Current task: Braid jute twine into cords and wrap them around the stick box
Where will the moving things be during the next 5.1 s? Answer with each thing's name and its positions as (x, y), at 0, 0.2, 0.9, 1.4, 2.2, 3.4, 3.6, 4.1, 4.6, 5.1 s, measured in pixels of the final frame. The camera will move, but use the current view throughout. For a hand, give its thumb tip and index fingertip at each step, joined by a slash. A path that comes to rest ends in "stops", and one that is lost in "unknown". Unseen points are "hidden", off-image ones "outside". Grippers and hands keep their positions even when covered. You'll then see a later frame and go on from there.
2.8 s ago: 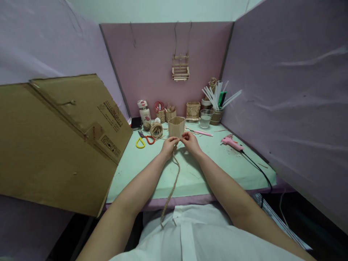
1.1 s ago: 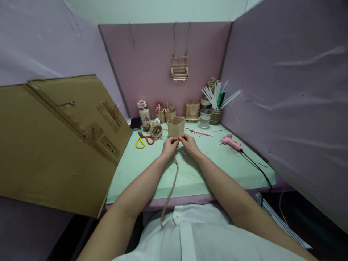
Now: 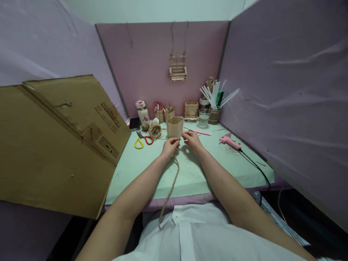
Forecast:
right hand: (183, 134)/(183, 136) (182, 136)/(182, 137) (179, 139)/(176, 138) (179, 139)/(178, 140) (185, 134)/(184, 138) (179, 137)/(180, 140) stops

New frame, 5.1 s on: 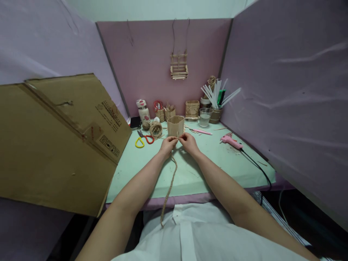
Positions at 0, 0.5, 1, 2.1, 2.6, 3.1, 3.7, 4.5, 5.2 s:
braided jute cord: (173, 179) (173, 179) (173, 179) (172, 180) (172, 180) (171, 179) (171, 177) (181, 126) (175, 113)
left hand: (179, 139)/(178, 139) (179, 139)/(178, 138) (178, 137)/(177, 138) (183, 142)/(182, 146) (184, 143)/(184, 144) (182, 140)/(182, 140) (176, 132)/(176, 131) (157, 120)/(156, 119) (155, 114)/(154, 112)
right hand: (180, 138)/(179, 139) (179, 137)/(179, 139) (178, 137)/(178, 139) (183, 136)/(184, 138) (181, 134)/(184, 136) (194, 129)/(194, 129) (171, 146)/(174, 142) (201, 131)/(200, 132) (194, 112)/(193, 114)

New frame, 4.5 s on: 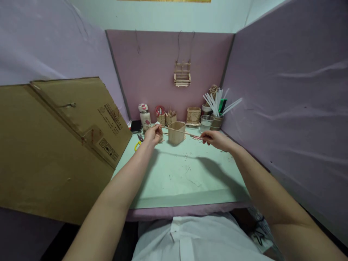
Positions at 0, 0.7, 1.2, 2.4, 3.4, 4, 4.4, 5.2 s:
braided jute cord: (182, 132) (177, 118) (186, 123) (176, 134) (175, 137) stops
left hand: (158, 125)/(158, 124) (157, 118)/(155, 117) (158, 125)/(156, 123) (170, 135)/(170, 133) (173, 137)/(173, 137) stops
right hand: (203, 138)/(201, 140) (195, 119)/(194, 121) (195, 127)/(194, 129) (178, 134)/(179, 135) (175, 137)/(177, 137) unknown

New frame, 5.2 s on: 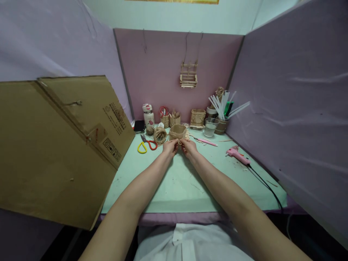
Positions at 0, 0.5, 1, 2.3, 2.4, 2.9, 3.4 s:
braided jute cord: (179, 139) (179, 140) (181, 122) (186, 160) (185, 159) (180, 159) (180, 139)
right hand: (179, 141)/(181, 141) (179, 140)/(182, 141) (191, 123)/(193, 122) (177, 148)/(178, 149) (176, 148)/(177, 149) (171, 148)/(172, 146) (196, 139)/(194, 142)

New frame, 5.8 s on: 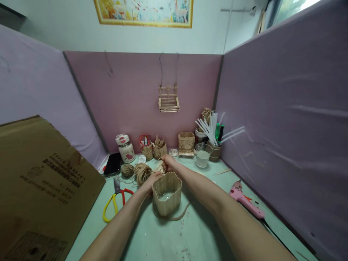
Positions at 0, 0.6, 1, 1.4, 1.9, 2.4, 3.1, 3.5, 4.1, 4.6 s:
braided jute cord: (170, 219) (164, 219) (158, 241) (147, 229) (170, 202) (168, 175) (185, 184) (170, 198) (169, 206) (169, 212)
wooden stick box: (167, 194) (167, 194) (167, 194) (167, 194) (167, 194) (167, 194) (167, 194) (167, 194) (168, 207) (168, 207)
right hand: (159, 157)/(162, 158) (169, 149)/(169, 152) (159, 186)/(159, 187) (155, 240)/(154, 246) (211, 215)/(209, 214) (202, 173)/(200, 171) (197, 185)/(198, 186) (178, 207)/(182, 210) (172, 213)/(174, 215) (171, 215)/(174, 215)

